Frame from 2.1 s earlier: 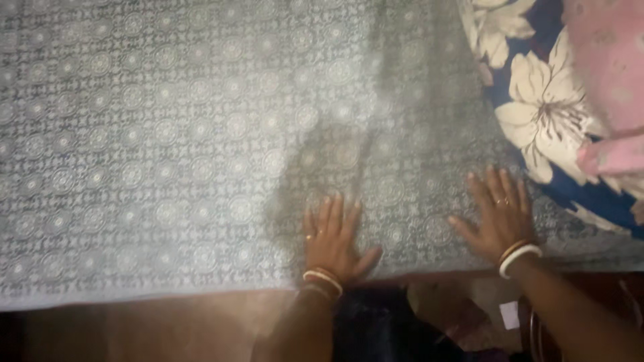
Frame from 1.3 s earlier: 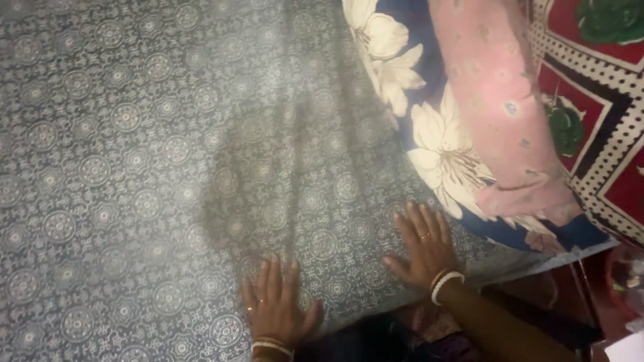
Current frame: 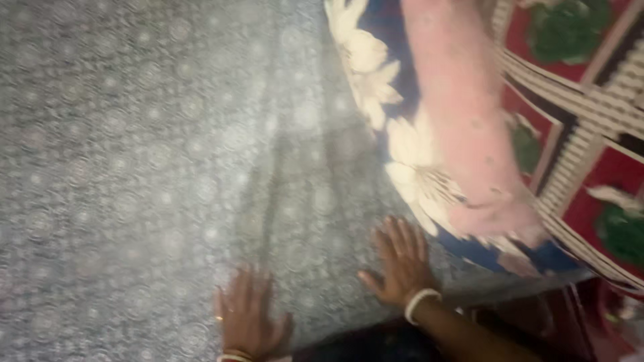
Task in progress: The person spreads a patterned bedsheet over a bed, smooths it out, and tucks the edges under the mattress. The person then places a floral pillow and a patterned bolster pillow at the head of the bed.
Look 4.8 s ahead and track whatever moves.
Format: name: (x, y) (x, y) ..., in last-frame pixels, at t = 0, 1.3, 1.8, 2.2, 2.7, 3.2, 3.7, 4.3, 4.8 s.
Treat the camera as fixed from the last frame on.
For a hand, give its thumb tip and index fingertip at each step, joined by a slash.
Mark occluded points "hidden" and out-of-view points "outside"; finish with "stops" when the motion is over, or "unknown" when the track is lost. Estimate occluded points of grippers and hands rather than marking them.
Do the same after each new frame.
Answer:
grey-blue patterned bedsheet: (181, 176) (167, 195) (211, 190) (222, 187) (232, 185) (240, 193) (253, 200) (257, 195) (258, 193)
left hand: (289, 313)/(267, 268) outside/(344, 359) (406, 325)/(405, 312) (431, 305)/(426, 298) (445, 300)/(442, 299) (457, 317)/(455, 303) (493, 328)/(487, 318) (528, 307)/(525, 294) (529, 322)/(515, 294)
right hand: (364, 270)/(379, 225) (575, 287)/(574, 274) (570, 259)/(559, 257) (578, 255)/(554, 256) (582, 260)/(552, 256) (586, 275)/(565, 273) (594, 273)/(613, 273) (564, 242)/(557, 240) (562, 223)/(551, 223)

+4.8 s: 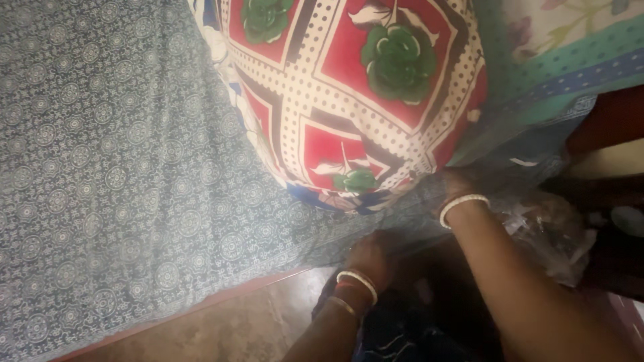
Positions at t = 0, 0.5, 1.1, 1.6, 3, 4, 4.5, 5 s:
grey-blue patterned bedsheet: (136, 171) (126, 170) (130, 174) (122, 178) (130, 176) (129, 191) (152, 172) (154, 163)
left hand: (396, 257)/(389, 235) (392, 258)/(387, 239) (392, 255)/(396, 236) (385, 253)/(386, 233) (384, 266)/(353, 249) (386, 270)/(358, 235) (386, 272)/(361, 247) (387, 270)/(362, 247)
right hand: (440, 167)/(435, 170) (452, 185)/(448, 194) (431, 188)/(429, 199) (435, 190)/(432, 189) (429, 217)/(453, 213) (392, 233)/(407, 217) (440, 228)/(459, 198) (450, 207)/(466, 201)

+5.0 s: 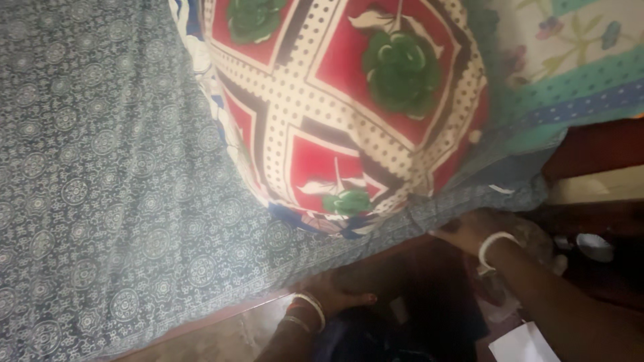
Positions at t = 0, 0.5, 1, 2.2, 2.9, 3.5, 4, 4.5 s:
grey-blue patterned bedsheet: (121, 181) (101, 188) (98, 194) (126, 145) (120, 148) (123, 151) (122, 150) (123, 166)
left hand: (372, 303)/(346, 277) (368, 300)/(353, 275) (372, 302)/(356, 274) (366, 303)/(362, 285) (367, 307)/(350, 276) (368, 308)/(359, 286) (365, 305)/(343, 276) (364, 308)/(345, 284)
right hand: (436, 235)/(450, 229) (416, 251)/(430, 238) (380, 268)/(393, 241) (489, 176)/(487, 172) (536, 169)/(534, 165) (541, 162)/(538, 160) (535, 165)/(531, 164) (535, 160)/(531, 160)

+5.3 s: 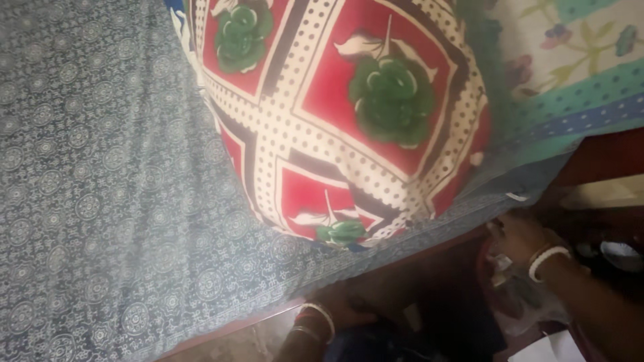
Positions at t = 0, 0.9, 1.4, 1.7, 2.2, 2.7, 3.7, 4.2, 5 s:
grey-blue patterned bedsheet: (121, 191) (78, 216) outside outside (37, 265) outside outside outside outside
left hand: (374, 320)/(363, 298) (332, 330)/(330, 293) (262, 331)/(215, 296) (267, 328)/(216, 266) (260, 321)/(224, 264) (251, 323)/(219, 273) (175, 208)/(155, 182) (24, 255)/outside (134, 195)/(126, 178)
right hand: (490, 226)/(496, 218) (509, 231)/(518, 221) (461, 254)/(465, 235) (319, 305)/(295, 263) (301, 295)/(265, 261) (298, 293)/(265, 262) (223, 220)/(219, 183) (221, 219)/(222, 183) (233, 216)/(234, 182)

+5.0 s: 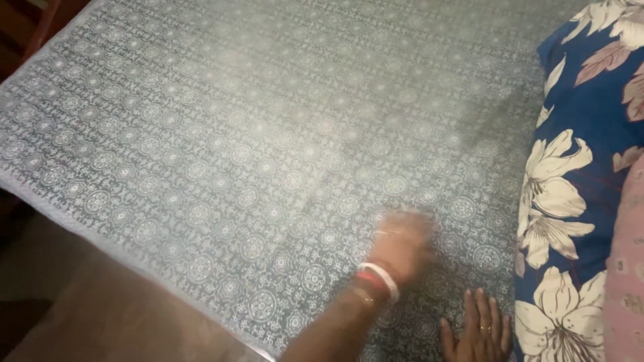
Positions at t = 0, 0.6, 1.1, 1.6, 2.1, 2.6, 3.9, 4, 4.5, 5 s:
grey-blue patterned bedsheet: (297, 146) (302, 142) (303, 147) (293, 147) (290, 128) (283, 113) (253, 107) (254, 103) (247, 114) (230, 95)
left hand: (419, 251)/(420, 230) (352, 191)/(332, 161) (249, 196)/(237, 196) (219, 210)/(194, 194) (220, 209)/(194, 193) (224, 213)/(198, 197) (219, 211)/(195, 193) (219, 210)/(195, 193) (216, 209)/(193, 193) (225, 217)/(202, 205)
right hand: (446, 318)/(473, 292) (445, 319)/(470, 295) (449, 316)/(471, 297) (449, 318)/(473, 297) (453, 305)/(477, 282) (455, 156)/(498, 155) (248, 205)/(261, 179) (224, 217)/(231, 193) (384, 134)/(416, 126) (163, 158)/(176, 144)

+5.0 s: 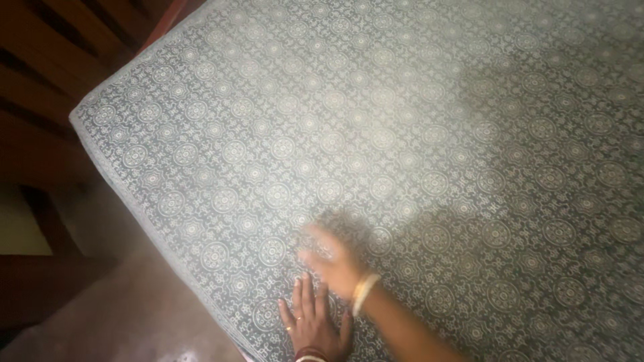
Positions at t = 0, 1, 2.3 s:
grey-blue patterned bedsheet: (392, 171) (380, 127) (379, 126)
left hand: (348, 315)/(318, 283) (407, 242)/(419, 210) (414, 233)/(432, 199)
right hand: (311, 251)/(319, 222) (432, 249)/(470, 236) (429, 249)/(468, 236)

